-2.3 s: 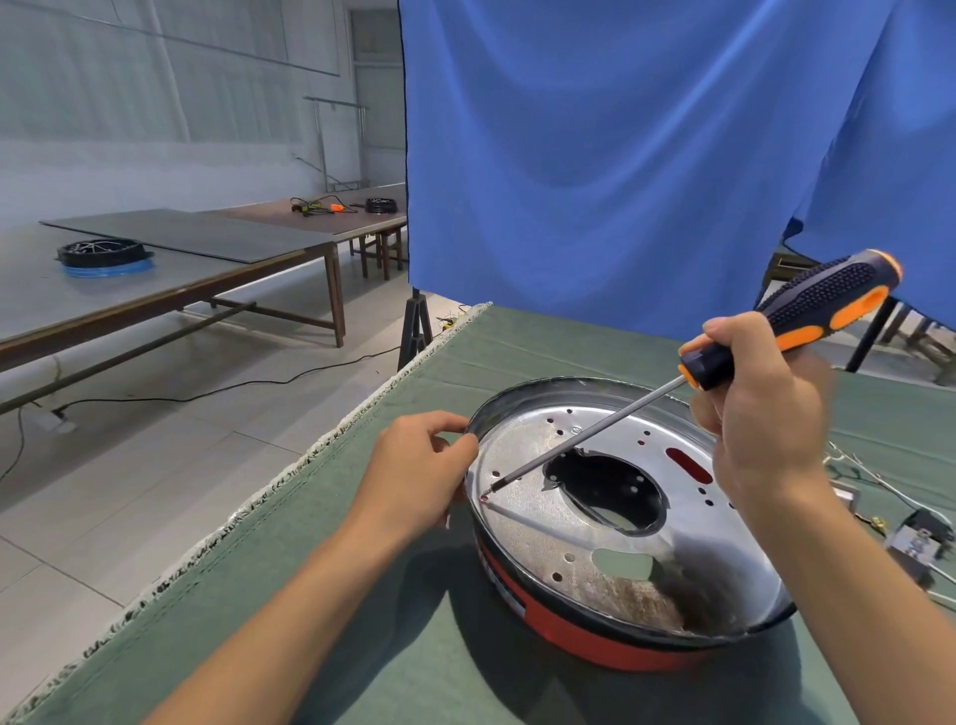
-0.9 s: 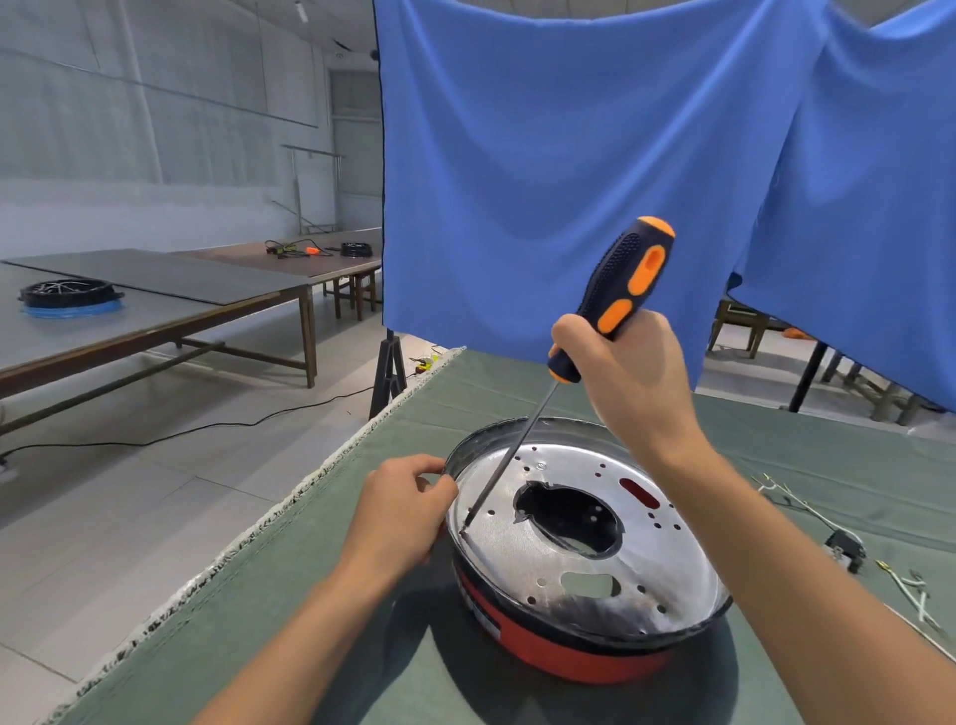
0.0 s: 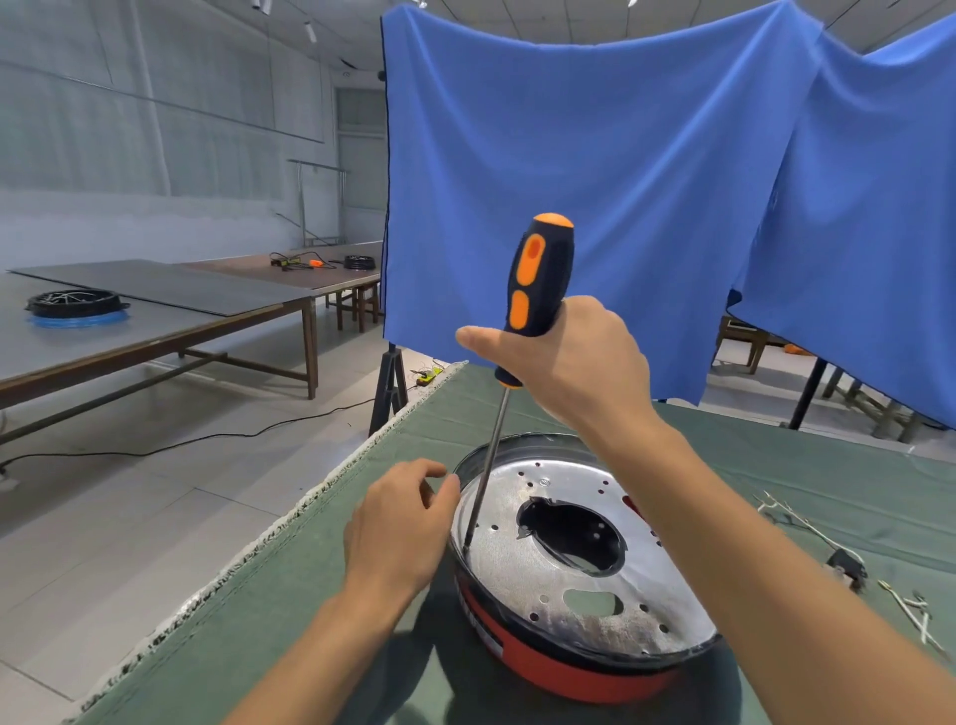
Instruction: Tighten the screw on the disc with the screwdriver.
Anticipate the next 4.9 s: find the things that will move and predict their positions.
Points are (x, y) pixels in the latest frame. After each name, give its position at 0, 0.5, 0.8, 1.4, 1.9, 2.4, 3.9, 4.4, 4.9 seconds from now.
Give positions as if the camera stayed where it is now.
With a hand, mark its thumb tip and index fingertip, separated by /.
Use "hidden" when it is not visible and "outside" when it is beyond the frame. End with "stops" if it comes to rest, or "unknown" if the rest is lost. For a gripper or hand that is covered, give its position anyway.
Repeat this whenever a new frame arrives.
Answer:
black and orange screwdriver: (511, 374) (517, 366) (494, 369) (499, 368) (486, 367) (494, 370) (494, 382) (486, 376) (495, 384)
left hand: (453, 471)/(455, 467) (489, 485)/(508, 481) (494, 484)/(492, 479) (491, 484)/(497, 498) (488, 491)/(497, 492) (488, 489)/(504, 485) (448, 499)/(475, 471) stops
right hand: (467, 325)/(534, 363) (496, 311)/(513, 338) (460, 314)/(500, 313) (448, 277)/(504, 292) (442, 276)/(474, 268) (466, 271)/(500, 250) (478, 280)/(501, 290) (475, 280)/(491, 277) (488, 262)/(511, 277)

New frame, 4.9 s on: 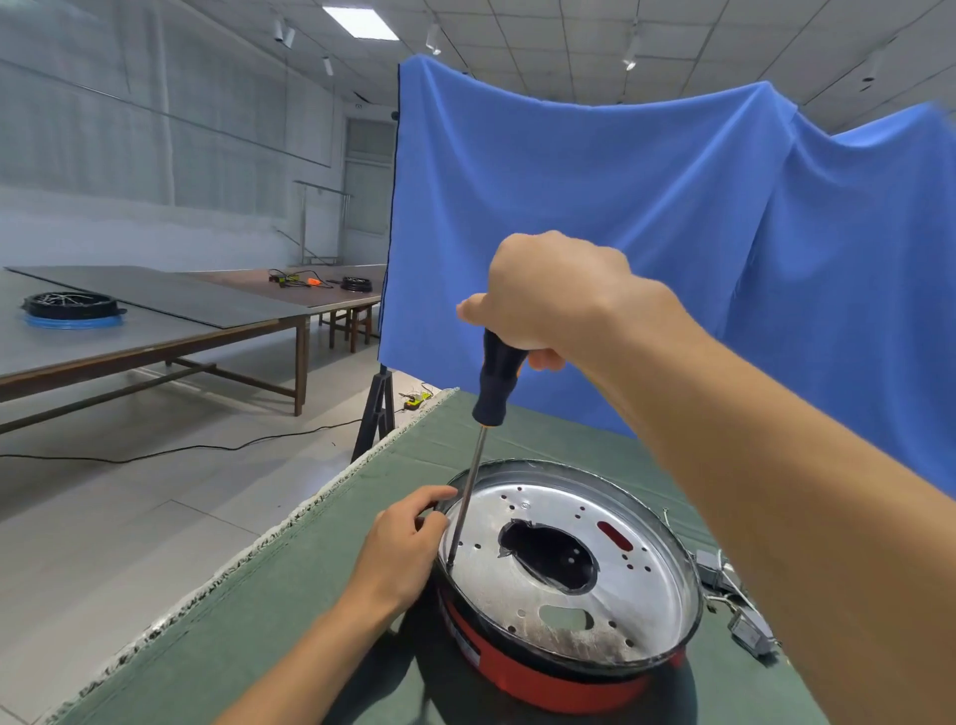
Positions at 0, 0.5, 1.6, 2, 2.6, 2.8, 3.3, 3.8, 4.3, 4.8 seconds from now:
black and orange screwdriver: (490, 410) (497, 414) (485, 411) (489, 419) (504, 423) (501, 418) (505, 416) (541, 373) (572, 451) (605, 530)
left hand: (440, 511)/(464, 492) (437, 511)/(460, 491) (434, 508)/(455, 485) (434, 507)/(456, 485) (437, 509)/(457, 486) (436, 507)/(457, 484) (434, 508)/(455, 484) (438, 508)/(456, 487) (455, 531)/(438, 480) (429, 547)/(464, 516)
right hand: (491, 304)/(510, 320) (481, 319)/(517, 324) (480, 334)/(502, 349) (484, 325)/(519, 332) (496, 338)/(537, 343) (496, 343)/(518, 340) (523, 334)/(539, 333) (548, 283)/(574, 281) (608, 455)/(634, 438) (622, 552)/(618, 532)

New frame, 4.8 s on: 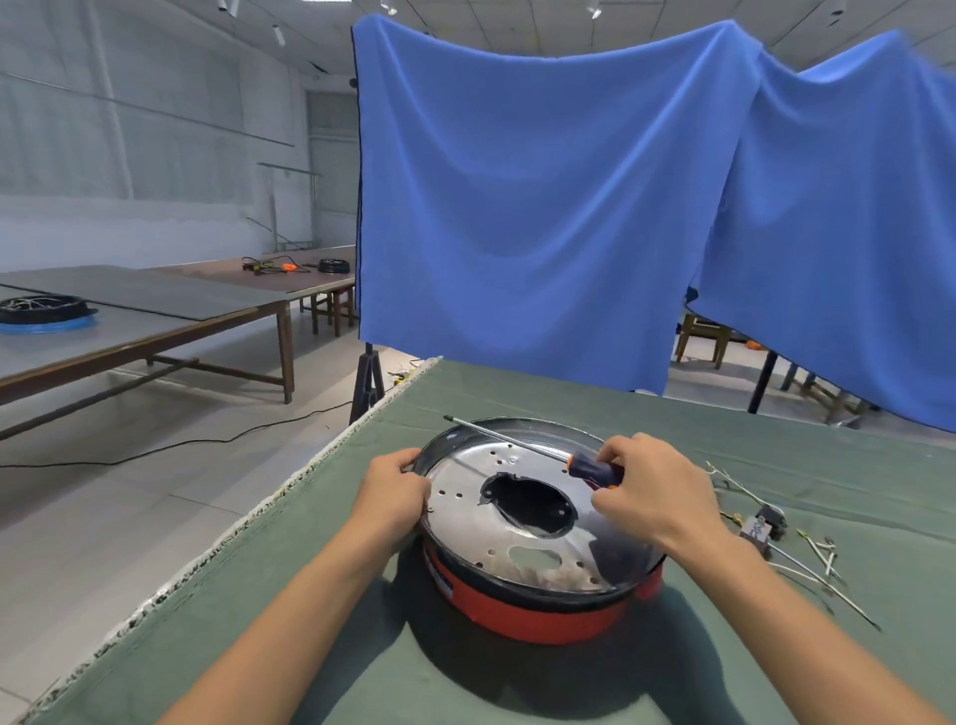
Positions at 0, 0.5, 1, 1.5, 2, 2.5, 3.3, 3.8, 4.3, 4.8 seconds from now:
black and orange screwdriver: (583, 468) (702, 461) (650, 475) (601, 471) (603, 473) (704, 417) (617, 426) (616, 417) (629, 417) (629, 427)
metal disc with red base: (541, 523) (497, 461) (503, 423) (490, 426) (473, 425) (533, 481) (572, 578) stops
left hand: (418, 500)/(449, 468) (397, 481)/(409, 457) (439, 464)/(439, 456) (437, 453)/(409, 446) (419, 454)/(395, 447) (429, 465)/(424, 462) (479, 454)/(460, 475) (584, 445)/(594, 466) (588, 432)/(606, 444) (594, 433)/(607, 441)
right hand: (599, 486)/(595, 468) (682, 475)/(685, 494) (628, 487)/(634, 504) (565, 490)/(586, 505) (585, 502)/(589, 510) (666, 439)/(669, 449) (595, 452)/(601, 460) (581, 433)/(593, 452) (585, 430)/(609, 453) (584, 421)/(611, 461)

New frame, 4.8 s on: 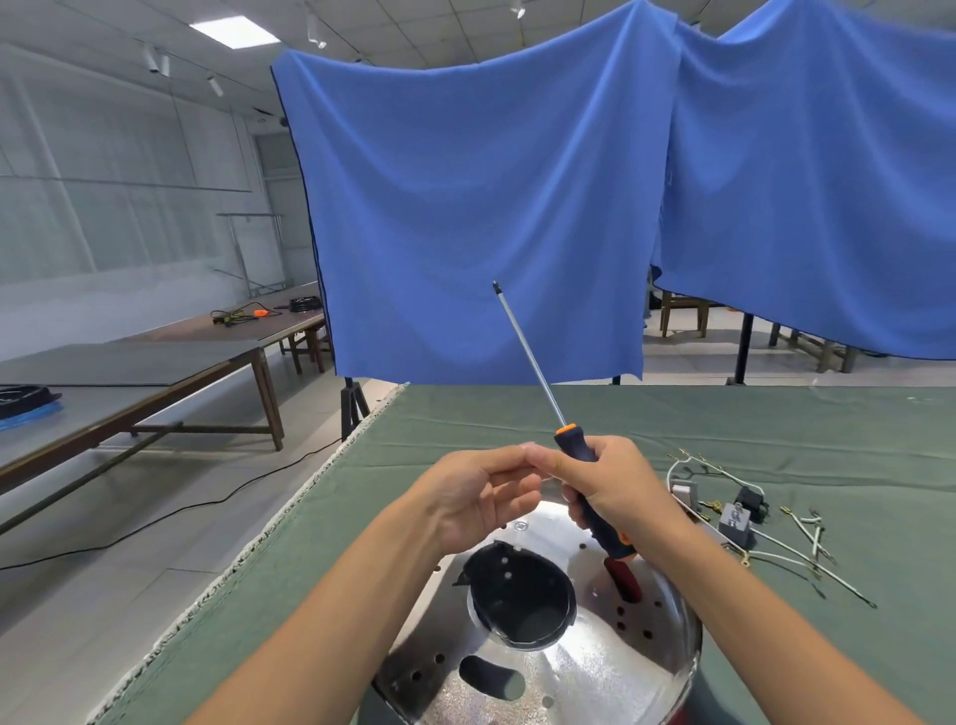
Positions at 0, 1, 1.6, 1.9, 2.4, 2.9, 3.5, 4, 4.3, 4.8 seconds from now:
black and orange screwdriver: (571, 439) (585, 487) (597, 504) (591, 512) (567, 446) (624, 431) (613, 417) (598, 388) (589, 400) (578, 421)
metal disc with red base: (535, 613) (535, 613) (535, 613) (535, 613) (535, 613) (528, 606) (519, 586) (540, 522) (548, 557) (547, 641)
small metal screw: hidden (397, 427) (404, 436) (407, 421) (373, 455) (451, 403) (436, 401) (399, 370) (387, 398) (377, 446)
left hand: (538, 452)/(549, 460) (396, 425)/(411, 423) (400, 427)/(419, 436) (404, 414)/(430, 423) (439, 437)/(459, 443) (449, 439)/(461, 439) (439, 486)/(427, 510) (407, 486)/(394, 459) (414, 527)/(423, 510) (418, 541)/(425, 548)
right hand: (523, 442)/(559, 479) (544, 504)/(604, 501) (551, 520)/(590, 549) (547, 519)/(573, 550) (634, 443)/(609, 423) (655, 419)/(671, 428) (646, 401)/(663, 404) (641, 372)/(642, 375) (632, 379)/(629, 389) (618, 391)/(616, 403)

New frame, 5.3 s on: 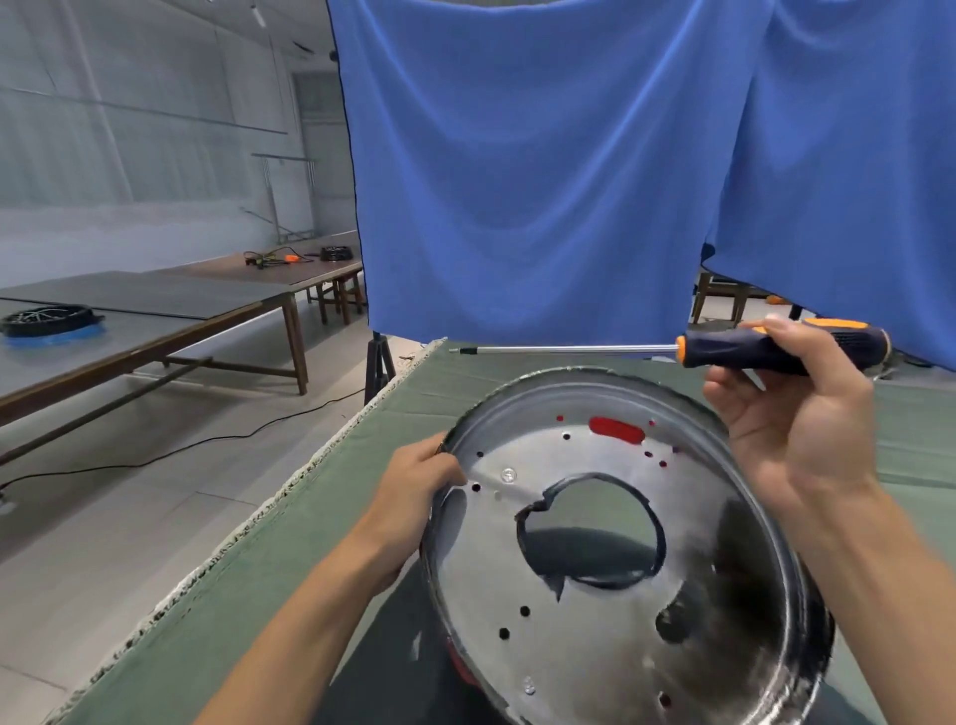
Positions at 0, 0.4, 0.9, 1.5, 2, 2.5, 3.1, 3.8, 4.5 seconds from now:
black and orange screwdriver: (695, 350) (660, 362) (678, 359) (697, 367) (665, 384) (660, 382) (657, 374) (653, 376) (642, 376)
metal disc with red base: (620, 553) (581, 490) (566, 478) (554, 475) (551, 468) (554, 469) (552, 460) (543, 455) (541, 454)
small metal screw: (453, 350) (429, 367) (432, 362) (444, 379) (439, 422) (434, 422) (431, 419) (433, 424) (423, 422)
left hand: (471, 472)/(462, 486) (437, 454)/(466, 459) (443, 474)/(465, 401) (433, 489)/(446, 390) (438, 475)/(442, 378) (434, 481)/(450, 379) (439, 477)/(447, 376) (435, 476)/(434, 376) (435, 473)/(428, 376)
right hand: (761, 319)/(758, 337) (721, 333)/(711, 338) (745, 328)/(740, 345) (762, 332)/(755, 347) (721, 352)/(713, 362) (723, 347)/(713, 356) (717, 330)/(709, 348) (709, 334)/(696, 344) (700, 336)/(691, 343)

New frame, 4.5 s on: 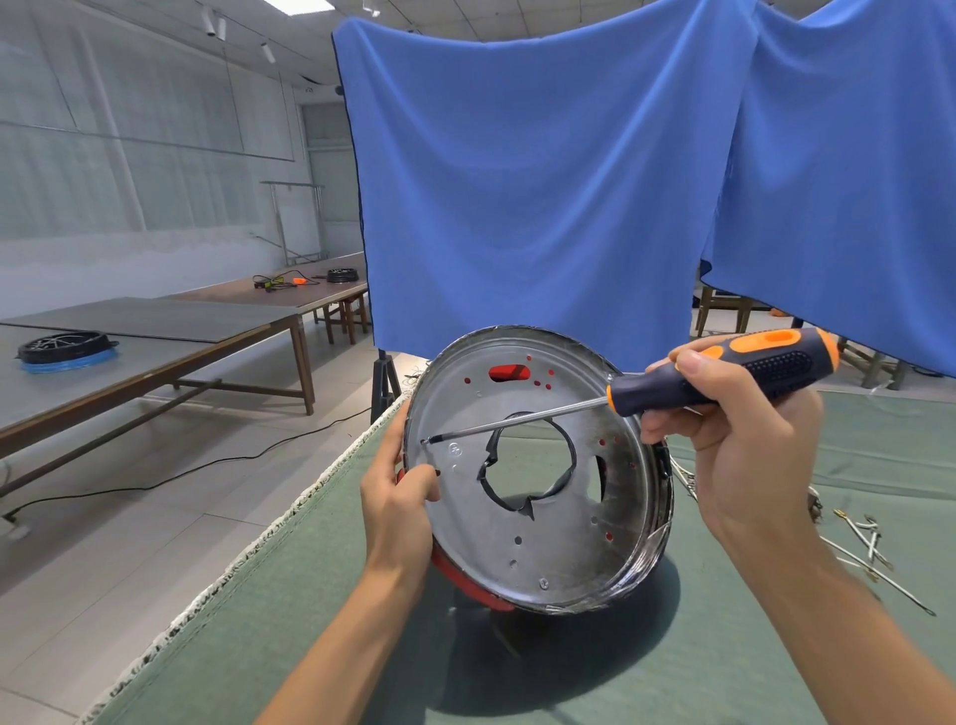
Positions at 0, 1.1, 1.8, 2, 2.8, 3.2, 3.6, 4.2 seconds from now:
black and orange screwdriver: (626, 395) (585, 395) (563, 416) (560, 412) (578, 416) (565, 414) (567, 418) (576, 419)
metal disc with red base: (538, 469) (513, 439) (494, 428) (497, 428) stops
left hand: (438, 490)/(430, 396) (427, 473)/(412, 397) (419, 468)/(378, 411) (420, 471)/(383, 412) (430, 470)/(389, 401) (428, 473)/(403, 412) stops
right hand: (679, 357)/(669, 364) (671, 303)/(675, 345) (606, 358)/(642, 385) (600, 359)/(640, 376) (625, 355)/(655, 375) (610, 374)/(636, 358) (610, 365)/(637, 390) (626, 347)/(652, 388)

